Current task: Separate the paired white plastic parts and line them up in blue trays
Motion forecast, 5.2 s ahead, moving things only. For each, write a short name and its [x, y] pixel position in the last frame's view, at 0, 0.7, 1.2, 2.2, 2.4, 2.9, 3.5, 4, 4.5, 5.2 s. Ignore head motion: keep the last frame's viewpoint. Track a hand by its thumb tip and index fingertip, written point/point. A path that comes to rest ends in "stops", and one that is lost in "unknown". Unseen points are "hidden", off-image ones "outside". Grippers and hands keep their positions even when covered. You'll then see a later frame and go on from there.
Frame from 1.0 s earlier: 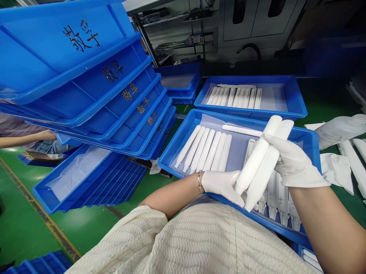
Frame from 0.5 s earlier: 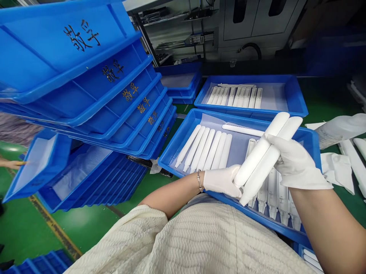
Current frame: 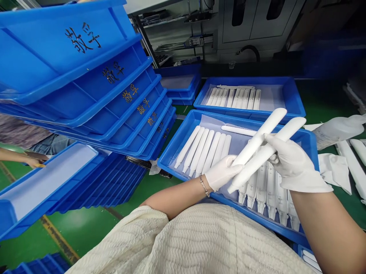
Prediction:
pair of long white plastic parts: [265, 149] [265, 152] [274, 151] [279, 153] [278, 156] [259, 144] [284, 164] hidden [313, 152] [293, 145]
left hand: [247, 167]/[245, 166] [258, 176]/[254, 168] [262, 197]/[255, 181] [255, 201]/[257, 172] [254, 210]/[258, 179] [261, 186]/[250, 179] [250, 213]/[237, 202] [242, 197]/[235, 187] [242, 188]/[242, 183] [232, 174]/[227, 170]
right hand: [262, 135]/[263, 143] [265, 133]/[261, 141] [261, 138]/[261, 146] [267, 136]/[266, 146] [269, 136]/[270, 146] [234, 166]/[232, 169] [286, 114]/[286, 123] [348, 112]/[284, 122] [293, 127]/[278, 128] [289, 130]/[284, 131]

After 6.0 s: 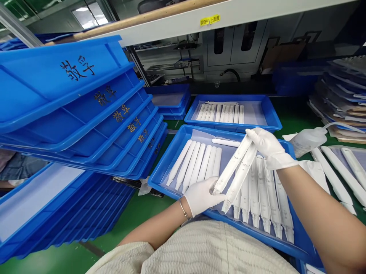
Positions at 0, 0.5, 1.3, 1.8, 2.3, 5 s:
pair of long white plastic parts: [237, 170] [222, 173] [225, 178] stops
pair of long white plastic parts: [213, 167] [213, 167] [213, 168] [214, 171] [234, 165] [238, 180]
left hand: [228, 197]/[223, 186] [215, 191]/[214, 181] [213, 188]/[215, 184] [212, 181]/[212, 172] [235, 213]/[245, 196] [226, 246]/[251, 220]
right hand: [245, 130]/[249, 140] [226, 145]/[231, 150] [211, 147]/[215, 144] unknown

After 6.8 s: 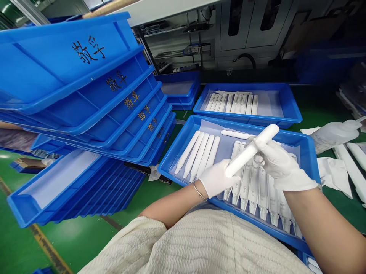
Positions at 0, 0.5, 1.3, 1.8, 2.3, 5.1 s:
pair of long white plastic parts: [252, 151] [251, 151] [243, 152] [252, 158] [250, 153] [225, 159]
left hand: [243, 182]/[234, 170] [240, 181]/[241, 165] [249, 184]/[240, 187] [239, 200]/[228, 199] [234, 187]/[231, 179] unknown
right hand: [256, 138]/[251, 140] [248, 140]/[246, 147] [231, 162]/[231, 165] [257, 130]/[254, 138] [284, 128]/[262, 144] [227, 125]/[233, 133]

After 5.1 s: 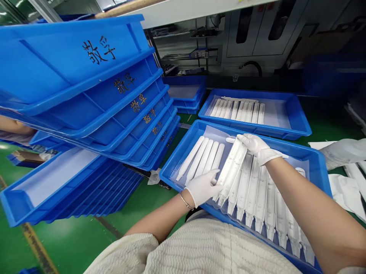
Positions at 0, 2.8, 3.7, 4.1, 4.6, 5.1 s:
pair of long white plastic parts: [213, 161] [249, 167] [249, 172] [262, 166] stops
right hand: [234, 134]/[240, 142] [233, 168]/[228, 169] [268, 149]/[251, 157] [259, 156]/[255, 157] [265, 152]/[259, 159] [263, 159]/[259, 162]

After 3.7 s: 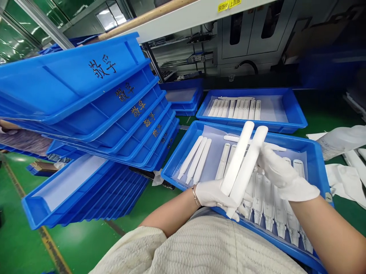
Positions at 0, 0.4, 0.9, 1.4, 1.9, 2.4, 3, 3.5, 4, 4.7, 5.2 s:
pair of long white plastic parts: [244, 165] [256, 159] [255, 158] [255, 158] [255, 156] [253, 153] [255, 159] [252, 162] [250, 167] [252, 160] [253, 159]
left hand: [238, 210]/[253, 201] [243, 197]/[241, 172] [243, 191]/[244, 173] [249, 201]/[250, 189] [246, 195]/[236, 183] [236, 181]/[239, 165] [255, 204]/[253, 173] [252, 191]/[251, 177] [239, 197]/[235, 191] [234, 188]/[228, 178] [235, 186]/[225, 176]
right hand: [260, 142]/[246, 151] [251, 149]/[249, 151] [256, 145]/[253, 152] [254, 151]/[252, 154] [253, 150]/[254, 157] [254, 147]/[248, 150] [251, 150]/[251, 158] [247, 153]/[247, 158] [252, 140]/[254, 149] [265, 144]/[260, 151] [269, 144]/[268, 152]

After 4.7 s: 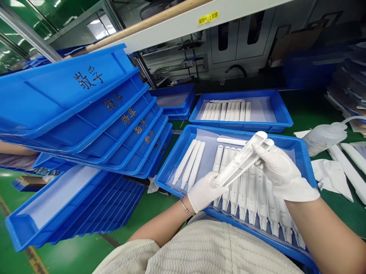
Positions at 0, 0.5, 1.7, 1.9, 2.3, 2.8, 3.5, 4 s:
pair of long white plastic parts: [241, 161] [242, 161] [207, 160] [204, 164] [202, 169] stops
pair of long white plastic parts: [193, 164] [193, 164] [193, 164] [193, 164] [193, 164] [194, 162] [195, 155] [224, 160]
left hand: [227, 190]/[222, 180] [228, 188]/[218, 178] [204, 183]/[203, 168] [200, 181]/[200, 170] [203, 182]/[203, 182] [200, 178]/[202, 178] [198, 171]/[198, 161] [226, 208]/[241, 203]
right hand: [252, 145]/[249, 152] [256, 144]/[256, 152] [212, 130]/[222, 136] [208, 135]/[217, 139] [209, 144]/[214, 146] [199, 142]/[203, 141] [192, 122]/[204, 130] [232, 116]/[236, 124]

